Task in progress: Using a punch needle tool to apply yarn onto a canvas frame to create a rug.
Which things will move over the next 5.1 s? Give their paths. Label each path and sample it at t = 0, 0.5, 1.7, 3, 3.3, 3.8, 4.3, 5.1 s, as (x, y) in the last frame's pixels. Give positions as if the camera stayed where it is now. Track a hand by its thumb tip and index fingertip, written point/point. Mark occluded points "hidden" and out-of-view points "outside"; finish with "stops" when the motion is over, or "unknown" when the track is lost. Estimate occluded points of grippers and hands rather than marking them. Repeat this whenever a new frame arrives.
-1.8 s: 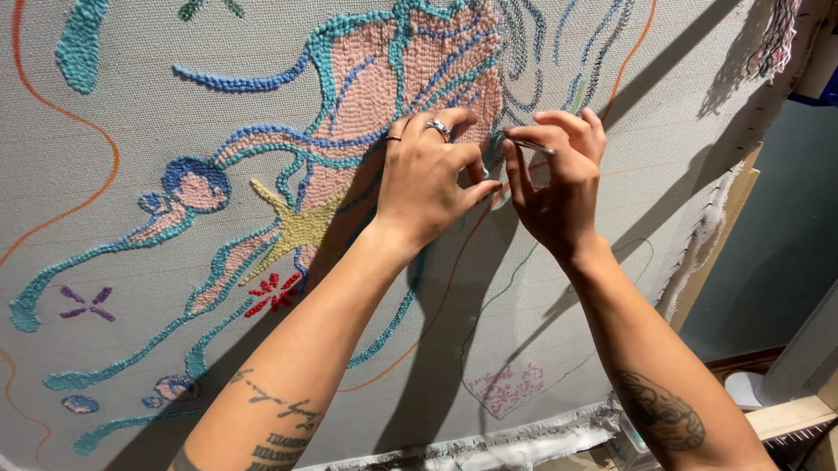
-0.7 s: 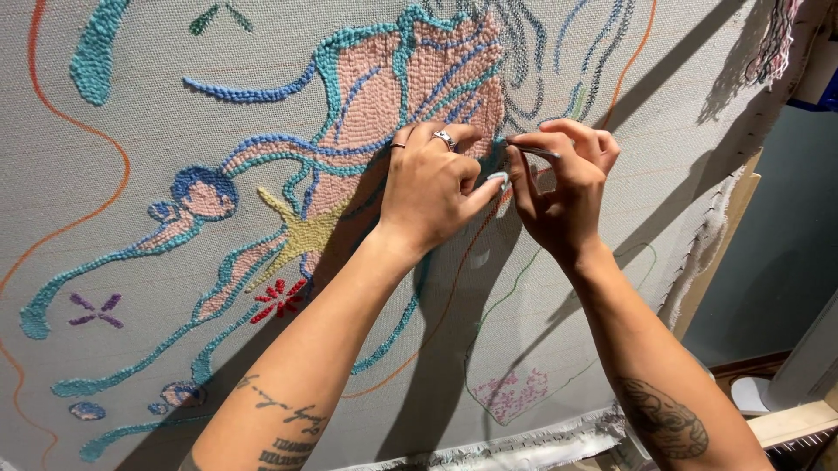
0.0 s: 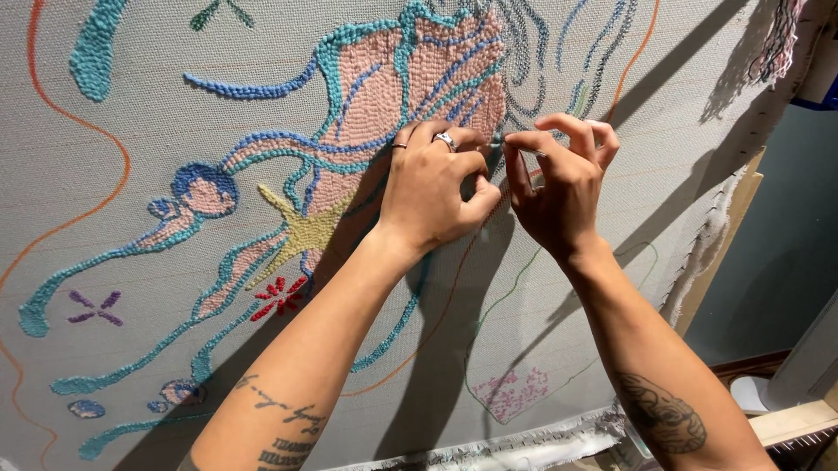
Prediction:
metal tweezers: (521, 148) (530, 149) (526, 146) (557, 141) (531, 144) (547, 148) (540, 162) (555, 144)
left hand: (485, 181)/(477, 178) (495, 178)/(482, 172) (494, 178)/(481, 174) (505, 199)/(482, 196) (510, 209)/(478, 202) (499, 199)/(490, 177) (498, 199)/(491, 177) (493, 184)/(489, 176)
right hand: (512, 141)/(511, 142) (510, 142)/(512, 138) (506, 141)/(507, 137) (530, 142)/(546, 133) (515, 136)/(517, 133) (522, 139)/(522, 133) (523, 149)/(523, 145) (529, 143)/(531, 141)

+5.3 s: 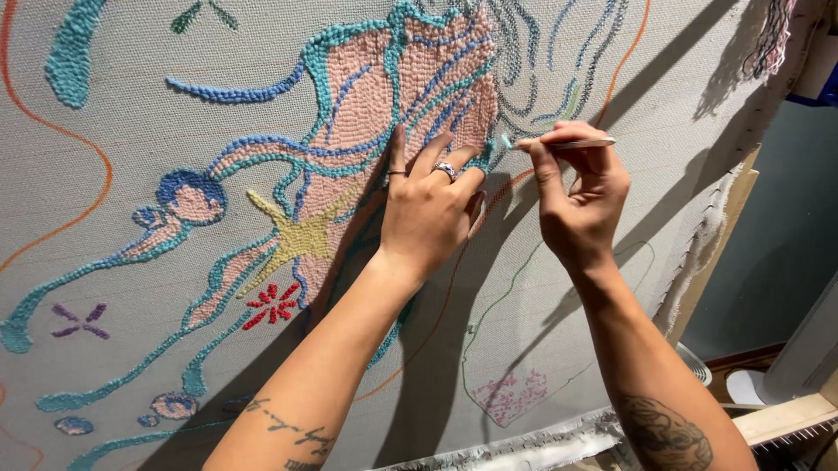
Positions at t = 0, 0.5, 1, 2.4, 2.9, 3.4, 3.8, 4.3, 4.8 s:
metal tweezers: (566, 143) (538, 140) (520, 149) (519, 155) (537, 153) (576, 138) (576, 137) (564, 143) (533, 155)
left hand: (480, 190)/(474, 179) (481, 201)/(486, 170) (474, 211)/(484, 174) (475, 217)/(484, 180) (482, 208)/(477, 196) (497, 146)/(496, 148) (506, 154)/(495, 158) (480, 212)/(465, 213) (483, 180)/(482, 140)
right hand: (529, 142)/(539, 140) (514, 146)/(519, 136) (500, 147)/(504, 139) (503, 148)/(505, 144) (509, 158)/(515, 148) (549, 138)/(555, 132) (545, 139)/(552, 131) (534, 146)/(541, 137) (513, 156)/(508, 153)

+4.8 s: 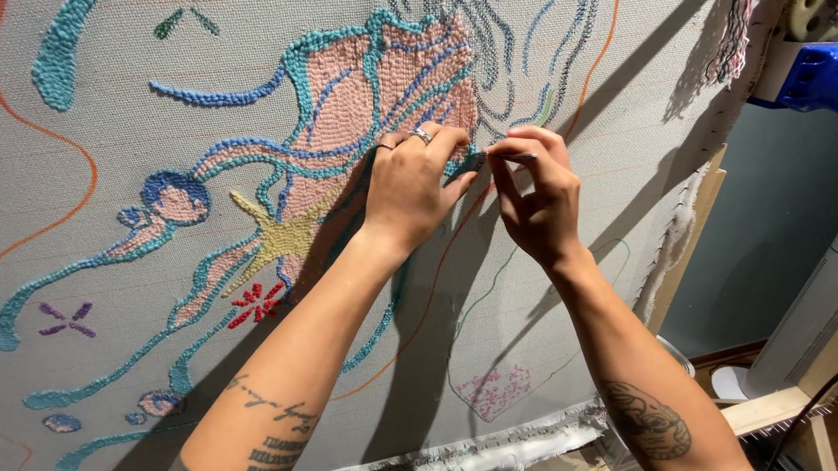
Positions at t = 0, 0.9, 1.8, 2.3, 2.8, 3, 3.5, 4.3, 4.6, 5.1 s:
metal tweezers: (511, 154) (503, 157) (530, 158) (501, 156) (501, 156) (511, 148) (502, 152) (496, 155) (530, 140) (525, 140)
left hand: (467, 180)/(464, 141) (475, 214)/(459, 195) (474, 206)/(464, 190) (471, 202)/(461, 187) (472, 192)/(462, 164) (468, 189)/(462, 163) (467, 190)/(471, 140) (458, 191)/(466, 139) (462, 190)/(467, 140) (468, 187)/(456, 190)
right hand: (493, 156)/(487, 152) (489, 156)/(485, 152) (509, 150)/(505, 146) (486, 157)/(484, 155) (483, 162)/(482, 152) (488, 156)/(485, 152) (484, 157)/(483, 149) (482, 156)/(479, 158) (497, 145)/(504, 134) (499, 150)/(499, 138)

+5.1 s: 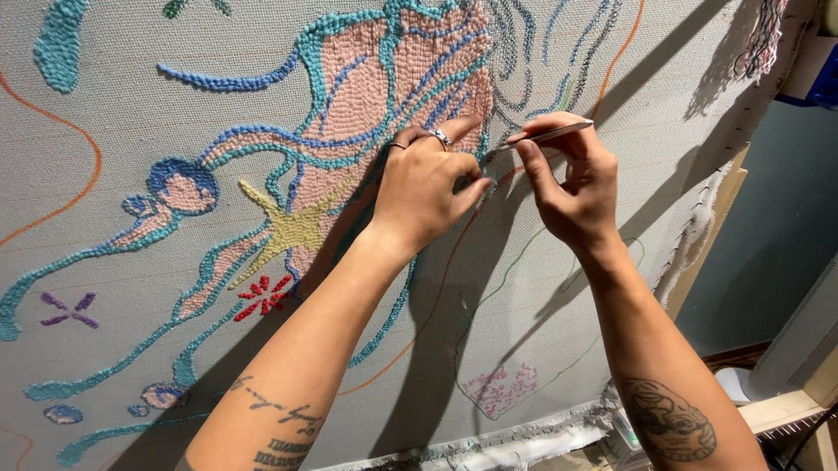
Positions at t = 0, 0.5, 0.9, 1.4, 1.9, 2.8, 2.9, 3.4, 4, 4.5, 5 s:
metal tweezers: (547, 135) (514, 150) (554, 125) (526, 139) (531, 143) (513, 145) (527, 137) (512, 140) (511, 143) (547, 133) (547, 135)
left hand: (484, 182)/(471, 186) (483, 199)/(469, 187) (474, 198)/(465, 178) (477, 199)/(468, 180) (478, 203)/(468, 186) (477, 206)/(466, 190) (477, 206)/(466, 191) (474, 208)/(462, 191) (469, 209)/(454, 200) (463, 229)/(449, 223) (457, 218)/(466, 205)
right hand: (519, 145)/(520, 132) (495, 148)/(497, 140) (518, 127)/(524, 122) (504, 143)/(503, 141) (507, 142)/(511, 138) (499, 144)/(498, 140) (504, 140)/(506, 135) (494, 142)/(496, 133) (490, 143)/(493, 137) (513, 131)/(522, 124) (513, 135)/(517, 129)

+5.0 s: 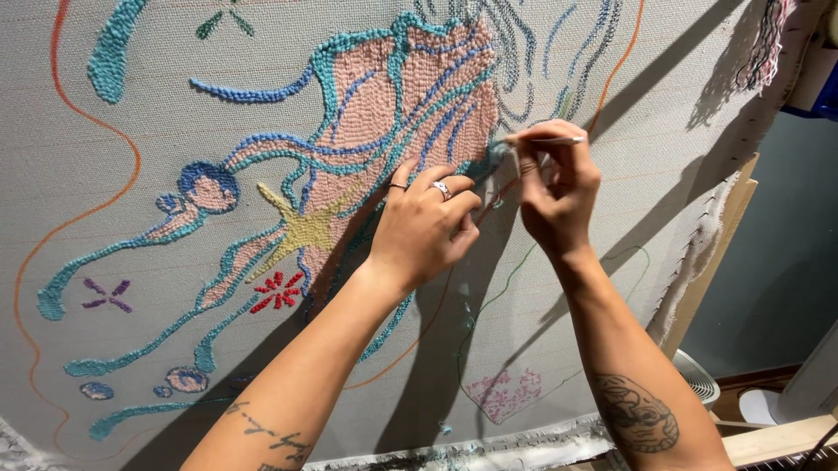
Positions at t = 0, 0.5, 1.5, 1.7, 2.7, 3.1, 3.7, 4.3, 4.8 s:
metal tweezers: (547, 140) (521, 149) (542, 144) (534, 160) (503, 175) (541, 164) (509, 168) (508, 167) (556, 158)
left hand: (464, 216)/(473, 204) (480, 168)/(476, 147) (502, 181)/(497, 142) (492, 180)/(496, 171) (485, 250)/(485, 176) (503, 233)/(490, 171) stops
right hand: (516, 139)/(519, 134) (503, 148)/(500, 145) (519, 150)/(521, 144) (521, 160)/(522, 150) (484, 162)/(487, 153) (513, 155)/(515, 151) (494, 160)/(495, 155) (495, 157)/(496, 152) (528, 148)/(531, 144)

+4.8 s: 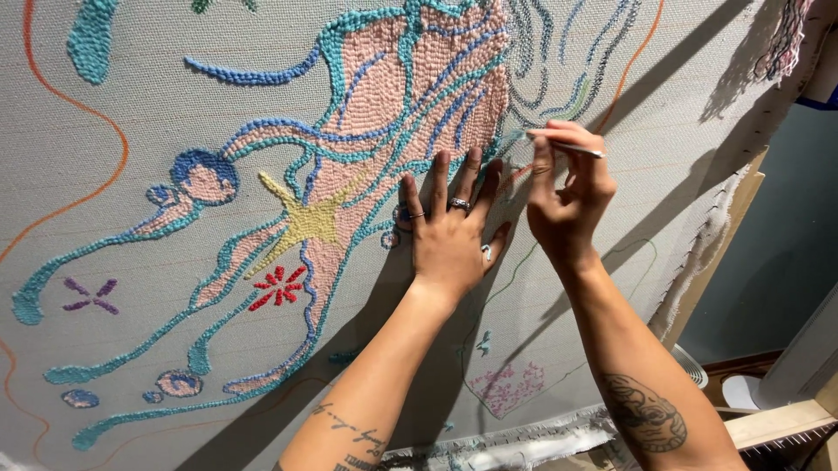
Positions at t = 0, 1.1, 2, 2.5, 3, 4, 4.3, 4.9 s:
metal tweezers: (570, 148) (523, 146) (559, 146) (553, 144) (526, 161) (584, 147) (590, 144) (527, 160)
left hand: (509, 227)/(499, 167) (504, 234)/(500, 172) (508, 232)/(502, 175) (522, 224)/(496, 237) (488, 186)/(467, 187) (496, 134)/(498, 143) (491, 140)/(489, 140) (481, 212)/(460, 199)
right hand: (540, 137)/(544, 132) (508, 142)/(508, 133) (521, 145)/(526, 137) (524, 153)/(534, 135) (506, 155)/(511, 146) (550, 146)/(554, 138) (557, 143)/(559, 134) (507, 156)/(515, 150)

